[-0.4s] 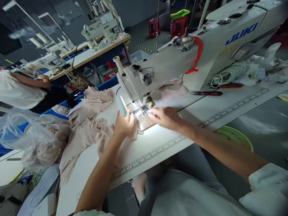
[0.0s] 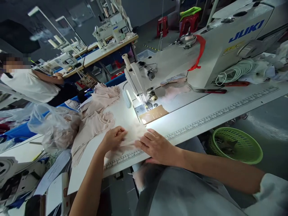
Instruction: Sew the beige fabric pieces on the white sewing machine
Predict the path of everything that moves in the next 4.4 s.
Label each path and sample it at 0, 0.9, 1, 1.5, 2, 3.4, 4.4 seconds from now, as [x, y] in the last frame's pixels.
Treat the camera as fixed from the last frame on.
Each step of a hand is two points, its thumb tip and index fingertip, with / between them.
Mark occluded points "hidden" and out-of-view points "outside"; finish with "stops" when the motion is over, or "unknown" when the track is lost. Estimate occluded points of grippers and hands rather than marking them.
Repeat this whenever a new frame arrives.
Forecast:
sewn beige fabric piece: [128, 139] [145, 176] [140, 175] stops
small pale pink fabric piece: hidden hidden hidden [171, 95] [172, 96] [173, 97] [147, 117]
beige fabric strip: hidden hidden hidden hidden hidden [99, 128] [128, 133]
left hand: [128, 131]/[124, 136] [136, 178]/[137, 171] [143, 181]/[145, 171] [167, 102]/[170, 97] [165, 101]/[166, 98] [105, 124]/[105, 125] [144, 116]/[142, 119]
right hand: [142, 159]/[136, 145] [171, 161]/[168, 163] [176, 150]/[171, 153] [175, 90]/[173, 92] [176, 94]/[176, 95] [180, 93]/[178, 95] [150, 121]/[150, 119]

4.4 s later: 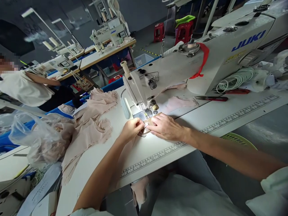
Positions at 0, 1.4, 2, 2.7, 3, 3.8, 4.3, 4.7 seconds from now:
small pale pink fabric piece: [147, 126] [148, 124] [150, 116] [149, 115] [149, 115] [141, 127] [135, 128] [139, 132]
beige fabric strip: [127, 144] [119, 144] [121, 135] [121, 134] [120, 135] [129, 151] [124, 158] [104, 146]
left hand: [144, 124]/[142, 128] [149, 134]/[151, 128] [147, 123]/[150, 119] [146, 123]/[149, 118] [145, 121]/[149, 117] [133, 137]/[131, 138] [125, 147]/[124, 149] [94, 150]/[97, 152]
right hand: [150, 130]/[150, 127] [151, 128]/[152, 128] [157, 117]/[157, 119] [154, 107]/[155, 112] [153, 107]/[155, 111] [141, 131]/[142, 127] [131, 129]/[133, 125] [135, 129]/[138, 133]

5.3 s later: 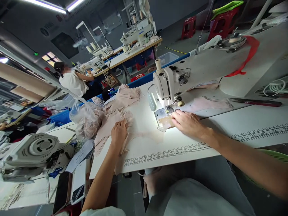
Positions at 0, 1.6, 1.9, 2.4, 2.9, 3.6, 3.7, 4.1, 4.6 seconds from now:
small pale pink fabric piece: [166, 123] [164, 125] [167, 122] [171, 121] [170, 123] [169, 123] [170, 121] [170, 115] [171, 114]
beige fabric strip: [133, 140] [144, 138] [150, 137] [154, 136] [155, 137] [144, 131] [144, 130] [145, 126] [145, 124]
beige fabric strip: [115, 123] [134, 130] [136, 132] [131, 136] [130, 136] [129, 139] [129, 139] [129, 137] [129, 136]
left hand: [124, 124]/[125, 121] [149, 119]/[148, 121] [167, 119]/[163, 122] [166, 120]/[163, 122] [167, 120]/[163, 122] [165, 131]/[172, 124] [166, 130]/[172, 124] [166, 123]/[170, 117] [167, 122]/[171, 117]
right hand: [174, 118]/[175, 121] [175, 127]/[170, 126] [175, 125]/[172, 124] [180, 121]/[177, 122] [178, 123]/[172, 123] [176, 123]/[172, 124] [178, 121]/[173, 121] [186, 116]/[178, 115] [178, 112]/[176, 114]

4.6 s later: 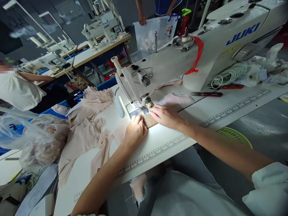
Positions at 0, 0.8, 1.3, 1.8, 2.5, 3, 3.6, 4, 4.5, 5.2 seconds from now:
small pale pink fabric piece: [145, 115] [144, 112] [132, 123] [140, 128] [136, 194] hidden hidden hidden hidden hidden
beige fabric strip: [120, 132] [120, 129] [124, 137] [145, 153] [155, 172] [147, 180] [138, 187] stops
beige fabric strip: [103, 150] [104, 146] [112, 149] [103, 166] [129, 207] hidden hidden hidden hidden hidden
small pale pink fabric piece: hidden hidden hidden hidden hidden [170, 101] [167, 101] [167, 103] [170, 98] [165, 105]
left hand: [143, 124]/[146, 118] [142, 121]/[145, 116] [123, 115]/[125, 115] [132, 129]/[131, 132] [131, 196]/[125, 204] unknown
right hand: [152, 112]/[151, 113] [149, 105]/[151, 109] [133, 159]/[129, 139] [155, 164]/[147, 164] [164, 160]/[161, 162] [167, 170]/[165, 169] [173, 98]/[171, 100] [173, 100]/[172, 101] [174, 101]/[174, 102] [177, 99]/[173, 100]

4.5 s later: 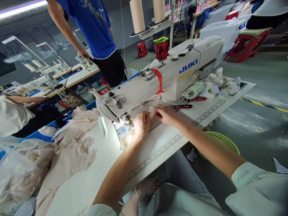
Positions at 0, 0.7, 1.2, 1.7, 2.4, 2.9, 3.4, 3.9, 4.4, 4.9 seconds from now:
small pale pink fabric piece: [152, 113] [149, 119] [153, 117] [152, 118] [128, 141] [130, 140] [130, 139] [131, 138] [131, 133] [131, 130]
beige fabric strip: hidden hidden hidden [81, 155] [96, 166] [112, 167] [112, 166] [104, 158] [104, 155] [106, 150]
left hand: [147, 114]/[149, 115] [139, 130]/[139, 134] [110, 150]/[109, 148] [87, 161]/[88, 160] [107, 150]/[108, 152] [126, 137]/[125, 139] [126, 136]/[125, 139] [128, 141]/[132, 139] [128, 141]/[132, 136] [128, 137]/[131, 134]
right hand: [155, 115]/[156, 116] [158, 113]/[155, 113] [158, 114]/[155, 113] [157, 113]/[155, 112] [134, 146]/[131, 143] [131, 143]/[132, 140] [132, 139]/[133, 137] [132, 140]/[135, 139] [135, 132]/[136, 132] [136, 128]/[137, 129]

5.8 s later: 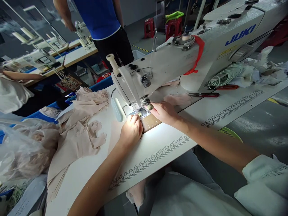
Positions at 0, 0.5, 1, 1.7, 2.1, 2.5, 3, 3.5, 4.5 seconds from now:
small pale pink fabric piece: [143, 115] [138, 126] [142, 136] [142, 128] [141, 129] [141, 128] [141, 126] [145, 126] [144, 126]
beige fabric strip: [115, 135] [118, 156] [112, 166] [108, 167] [108, 167] [108, 167] [129, 146] [129, 146] [117, 141]
beige fabric strip: hidden hidden hidden [75, 146] [92, 162] [107, 177] [105, 154] [104, 151] [103, 155]
left hand: [141, 122]/[143, 119] [126, 124]/[124, 132] [108, 145]/[109, 150] [91, 148]/[96, 142] unknown
right hand: [147, 106]/[150, 111] [141, 127]/[145, 126] [137, 130]/[138, 131] [148, 120]/[148, 121] [154, 121]/[147, 123] unknown

